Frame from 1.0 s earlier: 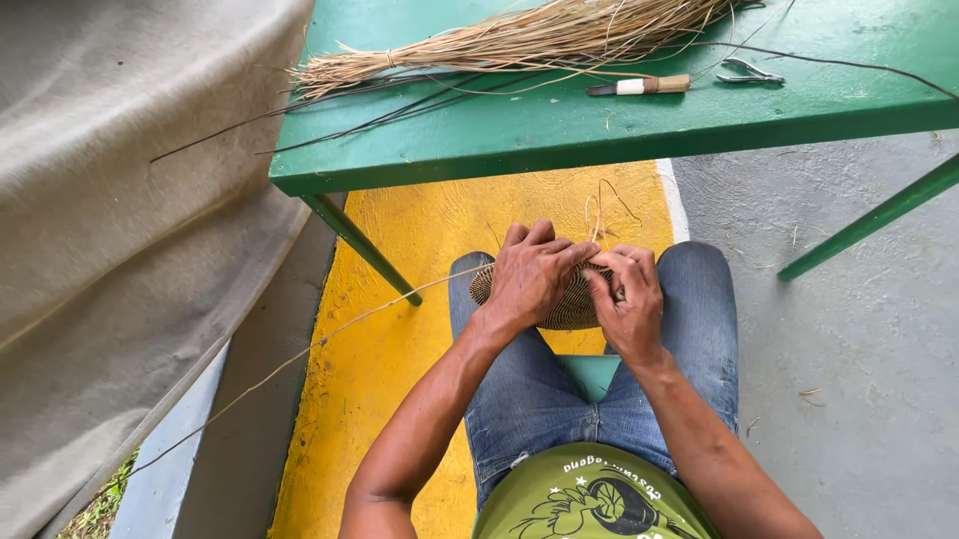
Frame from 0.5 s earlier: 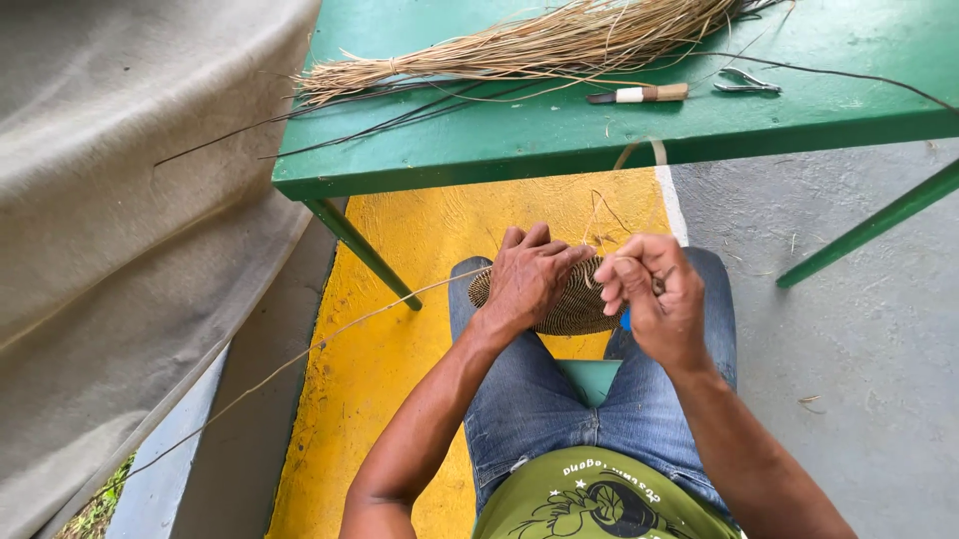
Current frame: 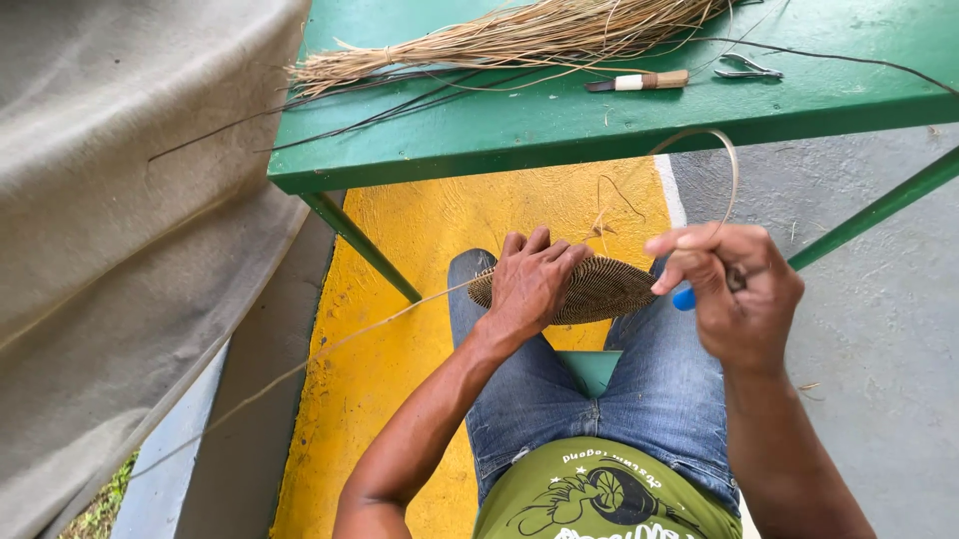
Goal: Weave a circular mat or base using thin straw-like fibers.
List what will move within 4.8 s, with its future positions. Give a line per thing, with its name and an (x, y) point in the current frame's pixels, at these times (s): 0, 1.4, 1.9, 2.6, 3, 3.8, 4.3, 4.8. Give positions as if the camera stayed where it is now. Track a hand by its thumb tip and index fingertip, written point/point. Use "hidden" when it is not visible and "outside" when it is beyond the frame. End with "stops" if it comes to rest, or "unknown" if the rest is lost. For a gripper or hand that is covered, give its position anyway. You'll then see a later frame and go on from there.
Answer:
round woven straw mat: (577, 289) (539, 309) (530, 307) (528, 308) (526, 314) (542, 314) (570, 306) (579, 295)
blue-handled awl: (701, 292) hidden hidden hidden hidden (625, 328) (648, 330) (648, 306)
long straw core strand: (312, 359) (278, 412) (292, 355) (298, 331) (302, 326) (339, 298) (328, 325) (331, 318)
thin straw weaving strand: (725, 141) (762, 411) (762, 415) (812, 368) (817, 369) (784, 442) (803, 421) (787, 265)
left hand: (571, 271)/(587, 250) (491, 339)/(486, 327) (490, 316)/(485, 305) (490, 294)/(490, 286) (494, 297)/(495, 291) (497, 317)/(497, 306) (535, 352)/(522, 327) (573, 298)/(567, 284)
right hand: (681, 253)/(684, 239) (580, 318)/(572, 304) (570, 315)/(558, 300) (566, 316)/(549, 300) (560, 321)/(544, 306) (585, 329)/(572, 303) (615, 328)/(616, 312) (606, 298)/(610, 282)

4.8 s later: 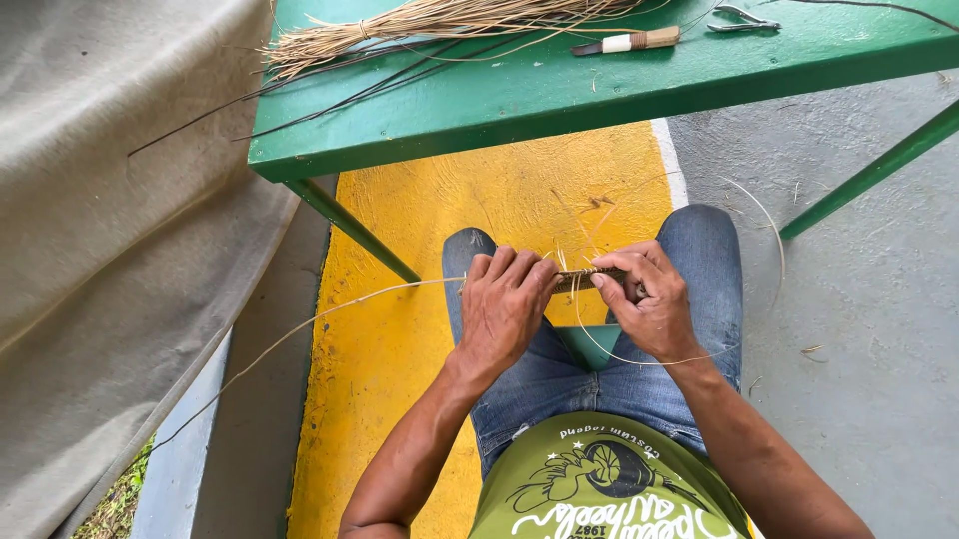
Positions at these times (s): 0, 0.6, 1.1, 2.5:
long straw core strand: (315, 317) (317, 339) (314, 340) (304, 319)
thin straw weaving strand: (776, 240) (699, 388) (731, 397) (756, 311)
left hand: (559, 284)/(553, 270) (549, 299)/(547, 287) (547, 300)/(542, 290) (552, 273)/(545, 259)
right hand: (595, 282)/(598, 266) (576, 291)/(583, 281) (567, 289)/(580, 276) (589, 267)/(591, 257)

